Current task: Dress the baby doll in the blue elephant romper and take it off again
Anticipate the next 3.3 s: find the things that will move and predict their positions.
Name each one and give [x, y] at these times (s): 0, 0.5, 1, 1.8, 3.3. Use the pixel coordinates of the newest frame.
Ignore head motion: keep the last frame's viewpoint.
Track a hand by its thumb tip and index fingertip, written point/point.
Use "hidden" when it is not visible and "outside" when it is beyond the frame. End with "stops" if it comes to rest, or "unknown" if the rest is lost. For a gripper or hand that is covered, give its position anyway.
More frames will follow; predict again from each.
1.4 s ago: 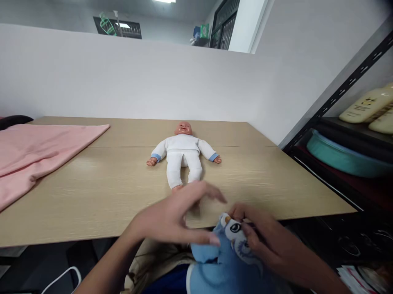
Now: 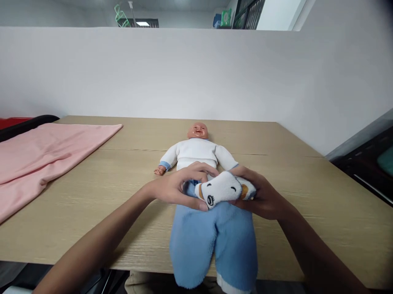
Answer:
blue elephant romper: [214, 220] [211, 230] [205, 220] [203, 239] [191, 235]
left hand: [208, 214]/[207, 197] [187, 233]/[197, 207] [189, 212]/[184, 206] [173, 224]/[181, 219] [186, 239]/[184, 219]
right hand: [225, 199]/[223, 182] [217, 225]/[204, 201] [208, 192]/[198, 184] [226, 288]/[205, 263] [192, 236]/[191, 230]

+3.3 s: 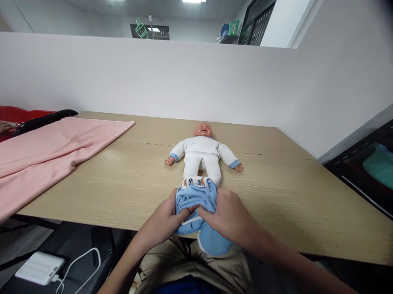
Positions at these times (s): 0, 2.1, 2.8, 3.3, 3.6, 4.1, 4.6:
blue elephant romper: [198, 204] [201, 185] [221, 187] [217, 189] [218, 189] [219, 183] [221, 181]
right hand: [199, 204]/[198, 201] [204, 185]/[203, 175] [230, 180]/[232, 186] [237, 204]/[223, 196] [236, 193]/[229, 193] [236, 193]/[223, 191] [231, 185]/[235, 183]

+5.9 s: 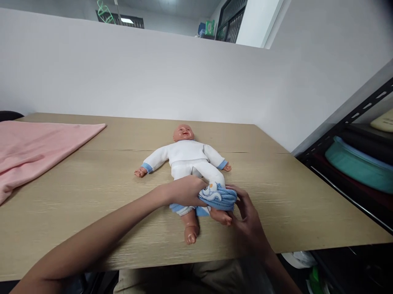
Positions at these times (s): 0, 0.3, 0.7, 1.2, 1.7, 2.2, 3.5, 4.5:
blue elephant romper: [214, 199] [212, 197] [202, 191] [197, 184] [193, 176] [193, 172] [193, 174] [194, 171]
left hand: [209, 205]/[201, 201] [213, 210]/[197, 198] [207, 182]/[193, 176] unknown
right hand: [224, 207]/[227, 193] [223, 204]/[218, 194] [220, 178]/[215, 179] [209, 164]/[207, 166] [199, 153]/[201, 157] [202, 148]/[203, 152] [208, 157]/[204, 161] [211, 156]/[205, 155]

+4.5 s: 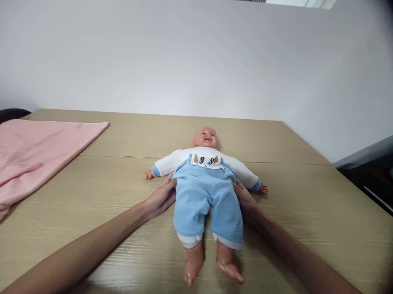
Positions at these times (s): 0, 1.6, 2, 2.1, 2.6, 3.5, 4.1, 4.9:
blue elephant romper: [208, 196] [206, 192] [205, 201] [206, 199] [202, 197] [192, 198] [190, 201] [193, 196]
baby doll in white outfit: [206, 180] [203, 175] [200, 182] [201, 181] [197, 180] [192, 180] stops
right hand: [230, 179]/[221, 170] [226, 180]/[214, 177] [231, 179]/[225, 176] [230, 177]/[225, 174] [226, 173]/[218, 169] unknown

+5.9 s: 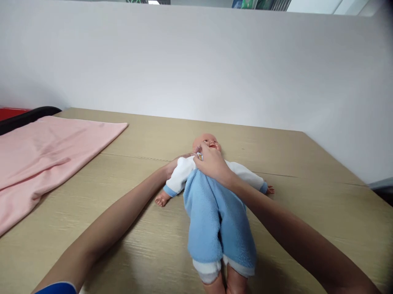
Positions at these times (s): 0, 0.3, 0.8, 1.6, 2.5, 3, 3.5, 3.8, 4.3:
right hand: [198, 156]/[195, 152] [205, 157]/[203, 150] [235, 165]/[235, 168] [265, 187]/[270, 177] [247, 168]/[246, 172] [233, 161]/[232, 163] [234, 176]/[232, 162] [253, 188]/[246, 179] [250, 183]/[250, 178]

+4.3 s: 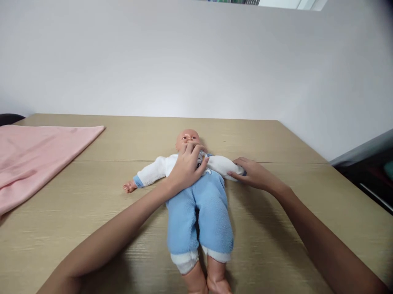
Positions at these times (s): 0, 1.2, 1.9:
left hand: [207, 158]/[207, 153] [169, 182]/[162, 179] [234, 171]/[232, 162]
right hand: [229, 172]/[229, 167] [218, 180]/[222, 174] [222, 187]/[225, 185]

